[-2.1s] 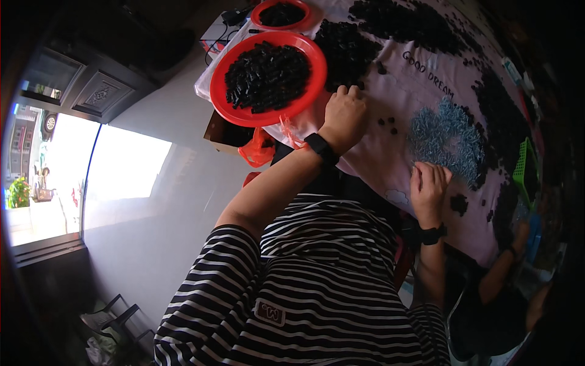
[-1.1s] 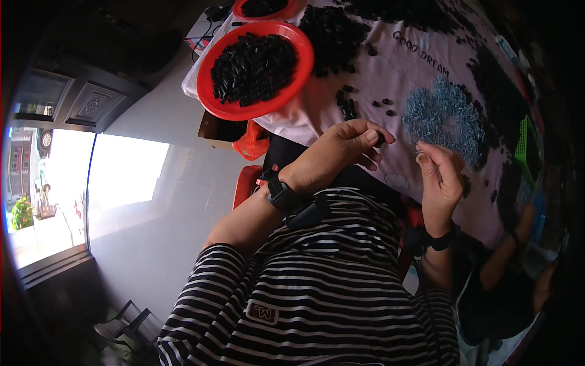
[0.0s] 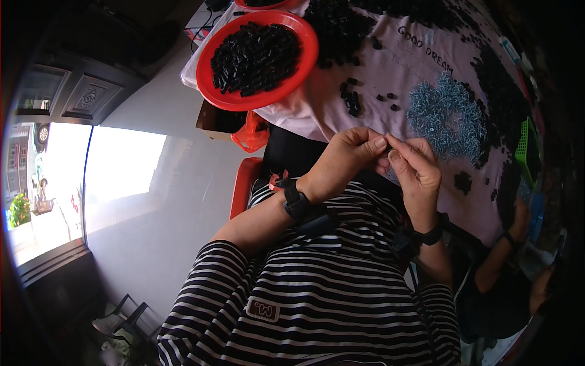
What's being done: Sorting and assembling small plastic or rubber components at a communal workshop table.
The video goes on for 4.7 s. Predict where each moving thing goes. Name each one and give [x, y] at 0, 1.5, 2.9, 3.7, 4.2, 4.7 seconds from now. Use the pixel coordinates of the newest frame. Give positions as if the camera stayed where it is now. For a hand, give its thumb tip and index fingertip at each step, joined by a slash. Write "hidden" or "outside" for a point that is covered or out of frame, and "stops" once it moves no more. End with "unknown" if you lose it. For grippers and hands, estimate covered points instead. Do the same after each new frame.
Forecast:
black plastic tube: [387, 145] [379, 173] [385, 156] [383, 162] [382, 166] hidden
left hand: [383, 141]/[390, 147] [375, 166]/[380, 172] [380, 158]/[381, 159] [379, 156]/[382, 161] [381, 163]/[377, 177] [374, 156]/[376, 167]
right hand: [390, 155]/[389, 139] [387, 132]/[390, 132] [394, 158]/[391, 143] [381, 168]/[387, 147] [378, 171]/[387, 162] [396, 153]/[403, 131]

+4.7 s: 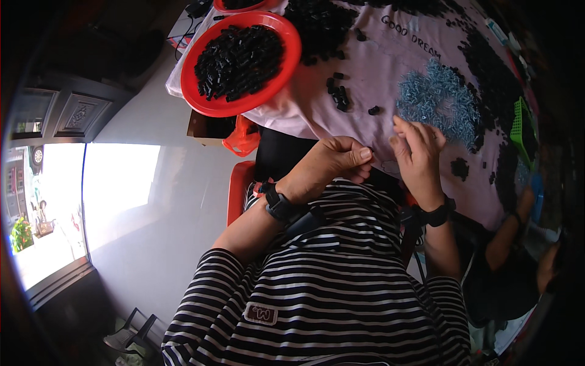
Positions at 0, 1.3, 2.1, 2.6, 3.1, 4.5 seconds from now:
black plastic tube: hidden hidden hidden [368, 137] [370, 146] [375, 148]
left hand: [367, 150]/[369, 161] [358, 135]/[368, 152] [340, 109]/[338, 101] [361, 134]/[363, 140] [362, 143]/[367, 145] [368, 145]/[374, 153]
right hand: [389, 144]/[394, 121] [401, 117]/[403, 114] [413, 113]/[413, 109] [405, 117]/[402, 110] [412, 116]/[415, 114] [384, 138]/[382, 121]

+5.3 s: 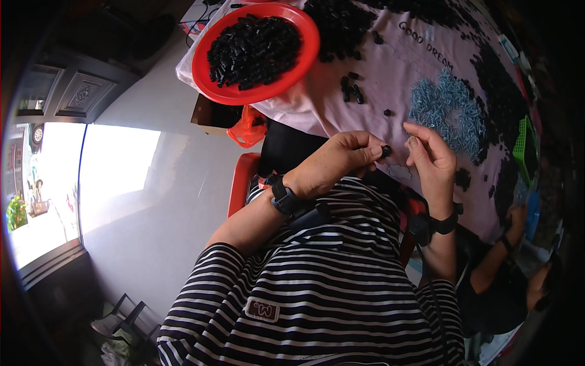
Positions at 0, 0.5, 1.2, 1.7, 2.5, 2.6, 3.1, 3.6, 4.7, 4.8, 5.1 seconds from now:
black plastic tube: [386, 151] [387, 155] [387, 153] [388, 153] [387, 161] [386, 158] [379, 146] [377, 141] hidden hidden hidden
left hand: [382, 149]/[386, 155] [383, 153]/[386, 159] [382, 153]/[385, 160] [381, 150]/[387, 154] [387, 158]/[383, 171] [388, 160]/[382, 175] [377, 146]/[379, 150] [374, 135]/[385, 146] [349, 94]/[344, 85] [350, 96]/[346, 86] [343, 101]/[343, 86]
right hand: [410, 140]/[407, 130] [399, 152]/[398, 137] [395, 155]/[393, 136] [383, 163]/[392, 131] [383, 164]/[391, 154] [382, 169]/[391, 166] [415, 135]/[413, 123] [418, 126]/[418, 126] [416, 138]/[418, 135] stops

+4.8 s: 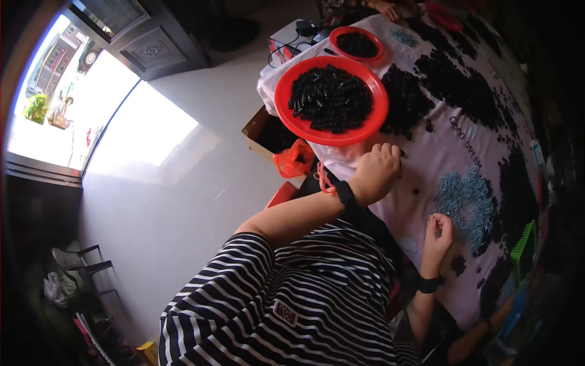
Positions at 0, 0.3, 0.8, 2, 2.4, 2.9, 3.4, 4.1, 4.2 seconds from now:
small black plastic cap: [415, 191] [415, 191] [415, 191] [415, 191] [418, 197] [414, 216] [409, 216] hidden hidden
left hand: [392, 168]/[391, 158] [384, 170]/[389, 157] [406, 224]/[410, 216] [405, 228]/[406, 219] [399, 222]/[402, 217] [400, 225]/[401, 219] [400, 225]/[400, 220] [404, 217]/[402, 222] [405, 217]/[401, 223]
right hand: [431, 220]/[434, 218] [431, 223]/[434, 220] [430, 226]/[434, 219] [424, 198]/[425, 193] [417, 200]/[419, 196] [414, 220]/[417, 208] [411, 222]/[412, 210] [397, 229]/[409, 209] [398, 228]/[411, 210]

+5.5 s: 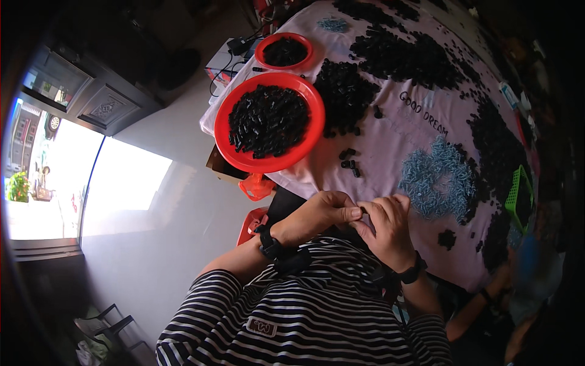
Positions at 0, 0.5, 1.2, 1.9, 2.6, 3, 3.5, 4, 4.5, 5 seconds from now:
small bunch of black plastic tubes: [349, 162] [349, 162] [350, 161] [353, 161] [352, 107] [349, 106] hidden hidden hidden hidden
left hand: [363, 212]/[357, 224] [298, 128]/[287, 111] [340, 170]/[336, 157] [341, 165]/[342, 157] [348, 114]/[343, 105] [346, 114]/[336, 95] [390, 119]/[384, 102] [450, 130]/[444, 123] [475, 133]/[468, 118] [485, 137]/[481, 124]
right hand: [356, 221]/[362, 206] [346, 171]/[356, 151] [350, 171]/[351, 158] [345, 168]/[344, 163] [344, 112]/[343, 106] [353, 117]/[348, 104] [393, 132]/[389, 123] [483, 162]/[493, 160] [480, 170]/[503, 167] [477, 160]/[495, 158]

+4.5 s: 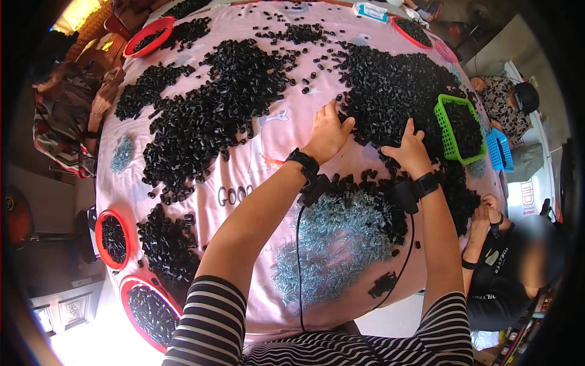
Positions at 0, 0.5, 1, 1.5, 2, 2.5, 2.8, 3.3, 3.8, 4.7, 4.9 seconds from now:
handful of black plastic parts: hidden [378, 121] [365, 119] [321, 125] [272, 171] [248, 218] [249, 223] [243, 241] [245, 251] [249, 262] [244, 270]
left hand: [350, 119]/[330, 102] [368, 106]/[352, 89] [359, 97]/[352, 106] [313, 107]/[310, 115] [259, 160]/[261, 161] [229, 211]/[232, 207] [229, 218]/[229, 213] [224, 242]/[225, 235] [227, 254]/[225, 245] [228, 273]/[216, 251] [230, 282]/[222, 266]
right hand: [386, 150]/[414, 119] [375, 143]/[397, 112] [362, 140]/[373, 105] [320, 149]/[324, 111] [273, 195]/[266, 162] [248, 239]/[239, 210] [250, 239]/[241, 210] [254, 252]/[240, 227] [259, 267]/[243, 233] [258, 253]/[239, 236] [247, 251]/[232, 240]

